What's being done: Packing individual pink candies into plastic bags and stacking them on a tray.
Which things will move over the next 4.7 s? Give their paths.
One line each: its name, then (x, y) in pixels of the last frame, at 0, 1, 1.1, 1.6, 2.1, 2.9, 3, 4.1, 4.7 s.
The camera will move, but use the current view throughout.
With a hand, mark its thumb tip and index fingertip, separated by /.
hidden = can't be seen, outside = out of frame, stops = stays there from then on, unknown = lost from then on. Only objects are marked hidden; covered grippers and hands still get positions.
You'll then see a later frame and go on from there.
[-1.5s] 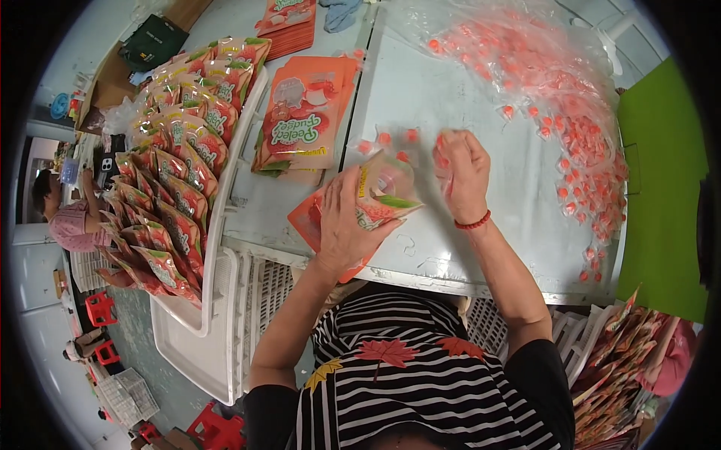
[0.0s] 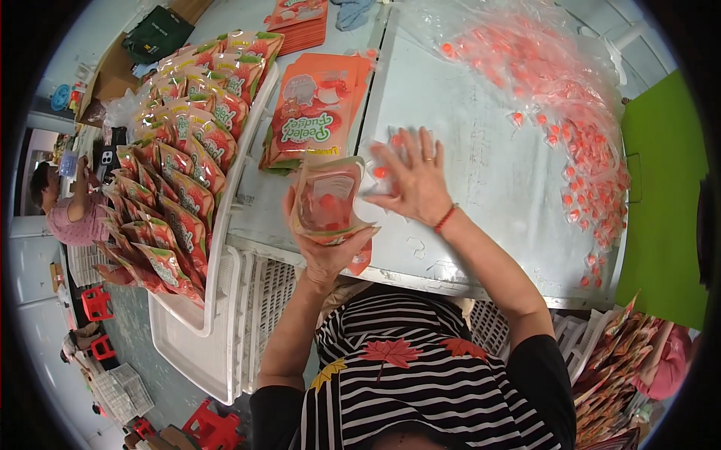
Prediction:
orange printed candy pouch: (331, 209) (363, 190) (362, 189) (357, 190) (301, 196) (362, 182) (359, 183) (346, 189) (347, 197)
handful of wrapped pink candies: (391, 154) (393, 123) (394, 134) hidden hidden hidden hidden hidden hidden
single wrapped pink candy: hidden (412, 207) (412, 207) (404, 195) (396, 183) hidden hidden hidden hidden
left hand: (362, 231)/(302, 199) (391, 202)/(344, 153) (392, 201)/(344, 153) (389, 198)/(336, 152) (335, 210)/(258, 187) (394, 197)/(332, 147) (396, 197)/(332, 147) (319, 161)/(334, 161) (316, 181)/(326, 172)
right hand: (375, 190)/(386, 144) (388, 124)/(389, 120) (388, 138)/(390, 131) (390, 156)/(385, 154) (378, 199)/(399, 150) (381, 99)/(397, 111) (364, 115)/(383, 120) (386, 214)/(393, 176) (388, 226)/(377, 190)

